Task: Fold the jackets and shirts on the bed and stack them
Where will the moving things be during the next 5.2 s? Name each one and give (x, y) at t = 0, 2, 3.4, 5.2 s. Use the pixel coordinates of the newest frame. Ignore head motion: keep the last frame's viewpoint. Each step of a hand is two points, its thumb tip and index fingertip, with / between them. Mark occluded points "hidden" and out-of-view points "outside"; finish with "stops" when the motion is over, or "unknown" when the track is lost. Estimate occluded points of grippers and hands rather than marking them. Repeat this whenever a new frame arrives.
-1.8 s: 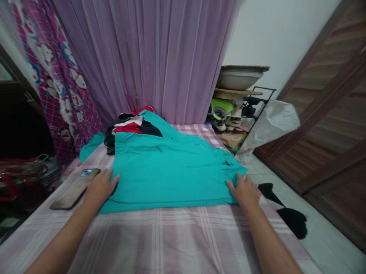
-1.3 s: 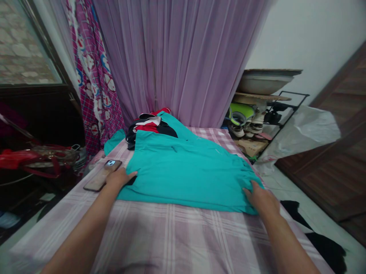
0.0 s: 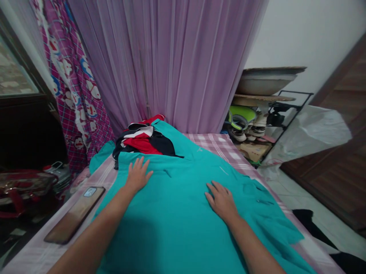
turquoise jacket: (180, 205) (181, 223) (194, 223) (184, 223)
left hand: (150, 171)/(148, 161) (107, 200)/(118, 196) (155, 200)/(152, 199) (122, 178)/(126, 172)
right hand: (207, 192)/(205, 184) (237, 190)/(238, 189) (241, 192)/(236, 191) (234, 191)/(233, 189)

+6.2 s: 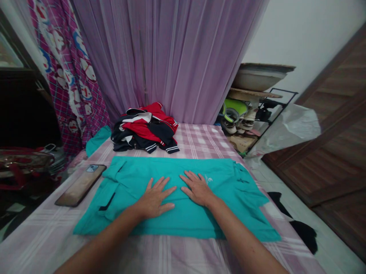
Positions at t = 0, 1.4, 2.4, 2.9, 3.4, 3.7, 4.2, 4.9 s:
turquoise jacket: (177, 194) (175, 195) (172, 174) (173, 180) (175, 177) (175, 179) (177, 179) (176, 181)
left hand: (174, 206)/(175, 188) (139, 173)/(134, 162) (131, 165)/(124, 166) (128, 163)/(124, 165) (134, 177)/(133, 168) (123, 174)/(125, 168) (112, 182)/(114, 176) (108, 185)/(112, 180)
right hand: (181, 189)/(179, 177) (206, 167)/(207, 162) (210, 134)/(215, 126) (180, 171)/(180, 162) (170, 186)/(169, 175) (176, 194)/(172, 183) (161, 207)/(157, 201) (120, 233)/(121, 235)

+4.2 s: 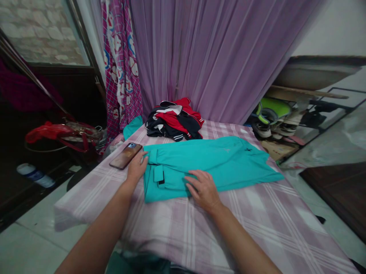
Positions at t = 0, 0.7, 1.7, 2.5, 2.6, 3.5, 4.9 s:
turquoise jacket: (203, 164) (202, 167) (200, 165) (206, 165) (204, 163) (216, 161) (221, 167)
left hand: (147, 157)/(148, 153) (143, 159)/(146, 156) (160, 170)/(159, 158) (151, 149)/(149, 145) (152, 151)/(150, 147) (203, 127)/(200, 131) (202, 166)/(201, 160)
right hand: (187, 184)/(184, 179) (153, 195)/(154, 197) (164, 185)/(167, 170) (156, 194)/(151, 184) (155, 194)/(151, 184) unknown

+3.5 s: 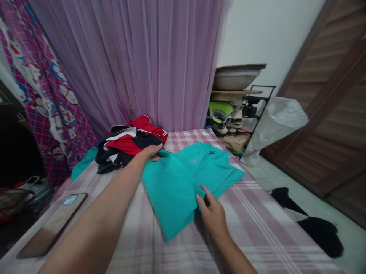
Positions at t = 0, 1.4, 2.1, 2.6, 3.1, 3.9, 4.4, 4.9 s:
turquoise jacket: (186, 179) (186, 192) (188, 191) (185, 192) (186, 190) (186, 185) (187, 188) (187, 195)
left hand: (163, 146)/(162, 151) (165, 199)/(165, 189) (173, 206)/(171, 189) (155, 204)/(157, 192) unknown

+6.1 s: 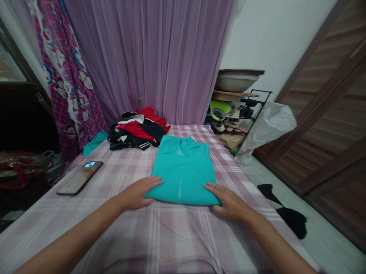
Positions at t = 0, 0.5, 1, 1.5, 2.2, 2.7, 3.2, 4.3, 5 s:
turquoise jacket: (183, 169) (188, 182) (179, 167) (181, 169) (180, 171) (179, 170) (179, 169) (177, 175) (176, 173)
left hand: (154, 201)/(162, 183) (153, 175)/(148, 180) (164, 149)/(158, 145) (168, 153)/(168, 147) (172, 159)/(169, 152) (158, 161)/(152, 155) (152, 162)/(150, 151) (168, 160)/(164, 153) (146, 168)/(141, 166)
right hand: (216, 205)/(204, 186) (231, 188)/(221, 180) (198, 153)/(199, 150) (183, 162)/(186, 155) (187, 158)/(189, 153) (202, 164)/(207, 159) (205, 163)/(206, 155) (181, 161)/(183, 154) (205, 167)/(209, 170)

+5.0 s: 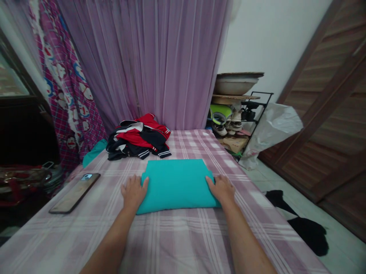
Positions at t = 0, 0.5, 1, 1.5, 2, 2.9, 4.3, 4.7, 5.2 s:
turquoise jacket: (178, 183) (178, 183) (184, 159) (190, 140) (193, 140) stops
left hand: (146, 179)/(140, 177) (147, 182)/(146, 179) (161, 153)/(160, 148) (174, 145)/(172, 140) (172, 156)/(174, 155) (140, 190)/(143, 187) (139, 194)/(143, 189) (135, 187)/(139, 182) (121, 143)/(122, 144)
right hand: (207, 177)/(213, 179) (207, 179)/(210, 178) (211, 149)/(212, 146) (208, 139)/(211, 135) (200, 160)/(201, 157) (197, 188)/(196, 182) (200, 188)/(197, 185) (193, 176)/(191, 176) (187, 169)/(185, 169)

